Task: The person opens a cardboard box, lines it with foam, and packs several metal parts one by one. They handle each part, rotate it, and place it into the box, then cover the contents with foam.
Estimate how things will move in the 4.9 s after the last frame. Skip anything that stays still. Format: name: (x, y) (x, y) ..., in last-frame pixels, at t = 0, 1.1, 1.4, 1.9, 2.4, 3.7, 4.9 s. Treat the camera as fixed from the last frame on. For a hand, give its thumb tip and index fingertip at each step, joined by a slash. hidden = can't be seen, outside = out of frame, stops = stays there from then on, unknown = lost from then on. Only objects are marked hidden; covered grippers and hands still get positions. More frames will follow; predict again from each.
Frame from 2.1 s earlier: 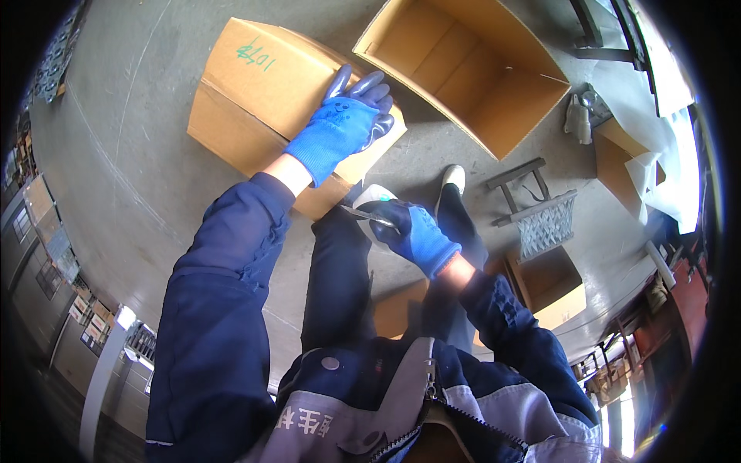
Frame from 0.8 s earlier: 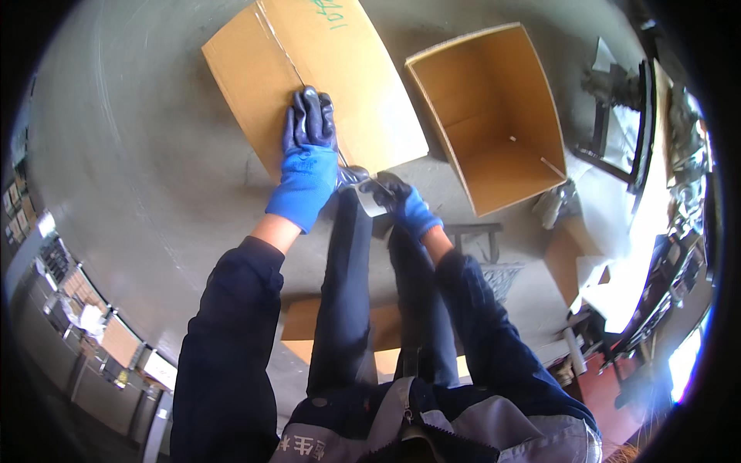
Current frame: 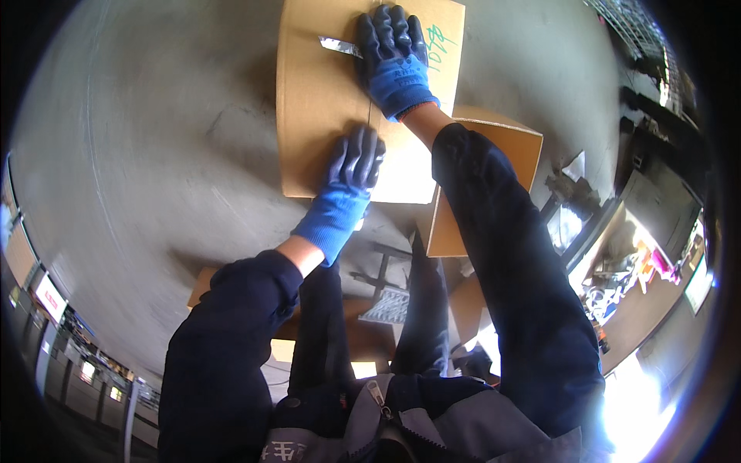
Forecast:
taped cardboard box with green writing: (365, 98) (352, 135) (352, 137) (368, 105) stops
roll of clear tape: (359, 218) (354, 201) (356, 210) stops
utility knife: (345, 47) hidden hidden hidden (563, 289) stops
white foam sheet: (537, 309) (537, 309) (537, 309) (537, 309) (537, 309) hidden (514, 363)
left hand: (372, 160)/(378, 138) (405, 275)/(402, 265) (418, 267)/(414, 266) (435, 250)/(424, 245) (432, 291)/(440, 292) (287, 289)/(283, 287) (490, 264)/(498, 250)
right hand: (362, 52)/(367, 16) (352, 156)/(358, 130) (399, 182)/(393, 158) (530, 281)/(545, 278) (535, 312)/(540, 310) (495, 258)/(506, 239) (516, 354)/(518, 349)

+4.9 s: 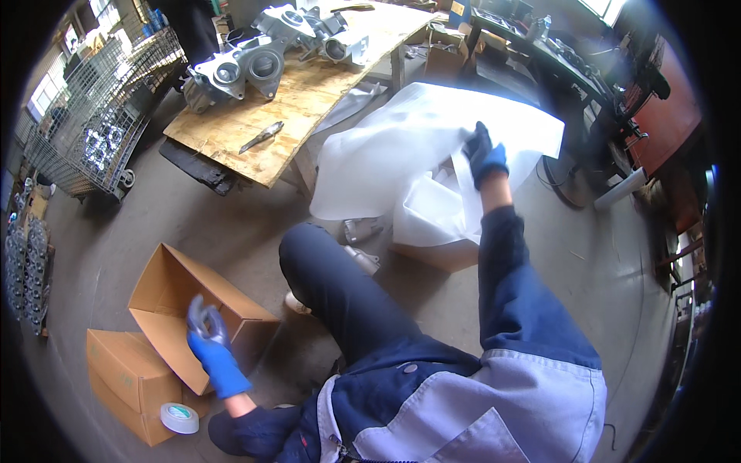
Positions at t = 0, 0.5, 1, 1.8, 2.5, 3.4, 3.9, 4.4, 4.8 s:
taped cardboard box with green writing: (137, 382) (137, 382) (137, 382) (137, 382) (137, 382) (137, 382) (137, 382) (137, 382) (141, 400)
roll of clear tape: (179, 418) (179, 418) (179, 418) (179, 418) (179, 418) (179, 418) (179, 418) (179, 418) (203, 432)
large open cardboard box: (199, 315) (199, 315) (199, 315) (199, 315) (199, 315) (234, 358) (249, 352) (242, 333) (207, 319)
white foam sheet: (428, 139) (315, 54) (155, 171) (135, 319) (164, 345) (173, 344) (207, 294) (200, 268) (190, 233)
left hand: (198, 315)/(191, 304) (167, 141)/(147, 147) (37, 292)/(36, 278) (205, 351)/(208, 351) (213, 382)/(212, 381) (222, 407)/(225, 407) (234, 407)/(239, 404) (249, 395)/(245, 387) (208, 389)/(213, 386)
right hand: (468, 120)/(461, 119) (267, 244)/(249, 205) (260, 196)/(252, 118) (236, 269)/(238, 267) (250, 258)/(242, 260) (260, 277)/(260, 274) (285, 261)/(287, 261) (302, 242)/(308, 241) (283, 226)/(284, 224)

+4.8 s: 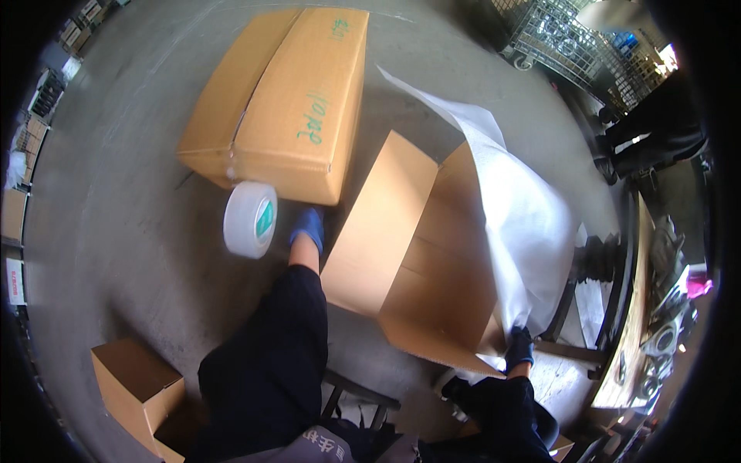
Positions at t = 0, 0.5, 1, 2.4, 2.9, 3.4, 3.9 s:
taped cardboard box with green writing: (284, 104) (283, 116) (283, 99) (309, 72) stops
roll of clear tape: (251, 219) (237, 252) (217, 195) (241, 143) stops
white foam sheet: (515, 203) (529, 205) (520, 222) hidden (418, 178) (451, 209) (431, 220)
left hand: (311, 203)/(314, 206) (298, 227)/(304, 227) (282, 171)/(289, 171) unknown
right hand: (514, 328)/(513, 323) (523, 323)/(524, 324) (524, 341)/(524, 345) unknown

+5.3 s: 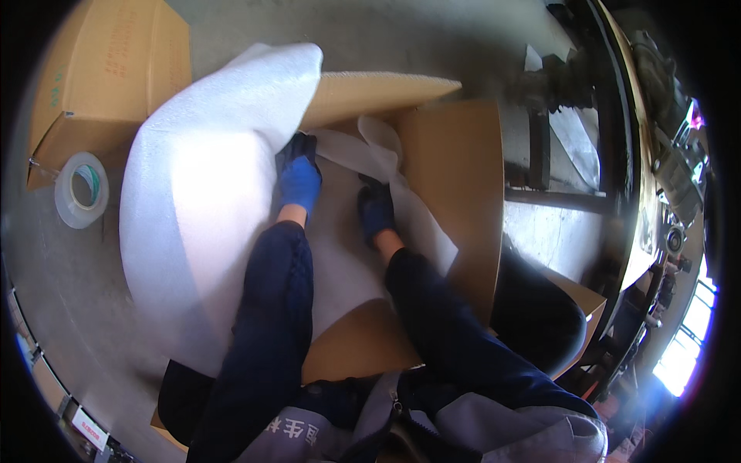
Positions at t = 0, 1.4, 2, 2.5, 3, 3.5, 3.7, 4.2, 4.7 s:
white foam sheet: (272, 214) (288, 200) (283, 211) outside stops
silver cast metal housing: hidden hidden (690, 191) (671, 152) (616, 217) outside outside (620, 400) (624, 383)
left hand: (309, 159)/(316, 136) (203, 142)/(212, 133) (154, 164)/(143, 140) (277, 271)/(250, 183) (633, 344)/(620, 107) unknown
right hand: (361, 187)/(362, 180) (370, 237)/(374, 226) (692, 213)/(705, 214) (683, 167)/(689, 147) (632, 331)/(660, 287) unknown

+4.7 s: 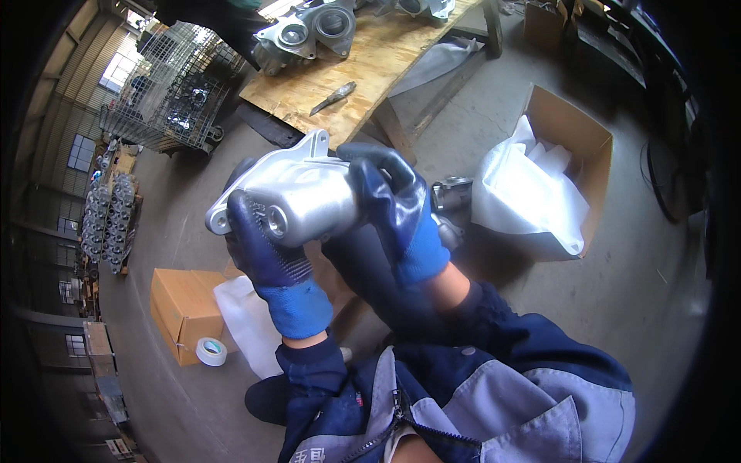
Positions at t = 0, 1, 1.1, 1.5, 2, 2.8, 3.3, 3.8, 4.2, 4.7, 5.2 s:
silver cast metal housing: (295, 194) (319, 170) (321, 172) (306, 179) (318, 185) (322, 202) (306, 196) (319, 196) (304, 194) (315, 196) (324, 199)
left hand: (227, 191)/(244, 164) (273, 154)/(276, 138) (271, 156)/(272, 141) (232, 183)/(250, 156) (256, 174)/(271, 153) (250, 185)/(273, 164) (254, 181)/(265, 164) (247, 187)/(269, 164) (235, 191)/(262, 161) (244, 194)/(267, 164) (242, 195)/(268, 165)
right hand: (358, 170)/(347, 153) (380, 193)/(384, 170) (387, 200)/(388, 183) (386, 199)/(378, 151) (391, 225)/(392, 207) (417, 162)/(420, 158) (372, 217)/(364, 192) (403, 222)/(410, 203) (386, 224)/(374, 201) (393, 220)/(393, 191) (424, 252)/(432, 240)

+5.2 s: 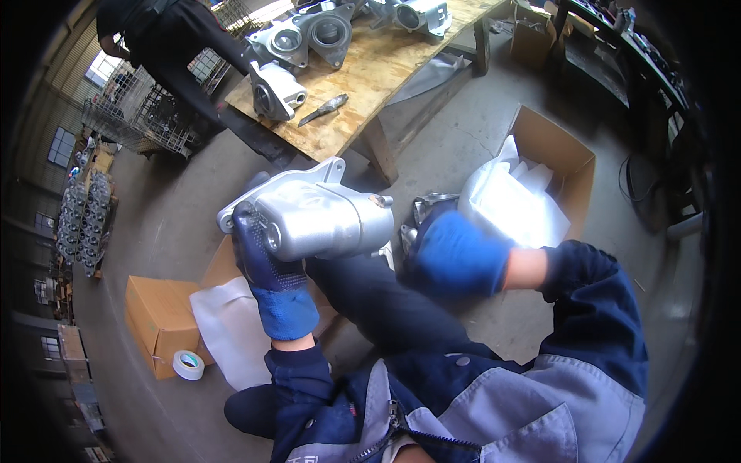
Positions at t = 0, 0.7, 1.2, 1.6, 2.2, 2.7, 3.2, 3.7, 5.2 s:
silver cast metal housing: (313, 214) (312, 211) (301, 206) (289, 212) (300, 224) (292, 235) (291, 236) (288, 241) (281, 254)
left hand: (231, 208)/(257, 177) (242, 203)/(261, 175) (213, 211)/(237, 179) (215, 217)/(240, 182) (228, 223)/(255, 187) (217, 244)/(241, 204) (221, 244)/(247, 203) (217, 243)/(243, 207) (196, 259)/(222, 218)
right hand: (414, 270)/(422, 258) (407, 224)/(394, 203) (401, 302)/(403, 292) (367, 236)/(355, 209) (367, 261)/(357, 188) (368, 218)/(354, 197) (366, 249)/(353, 204) (362, 255)/(354, 217) (358, 263)/(348, 241)

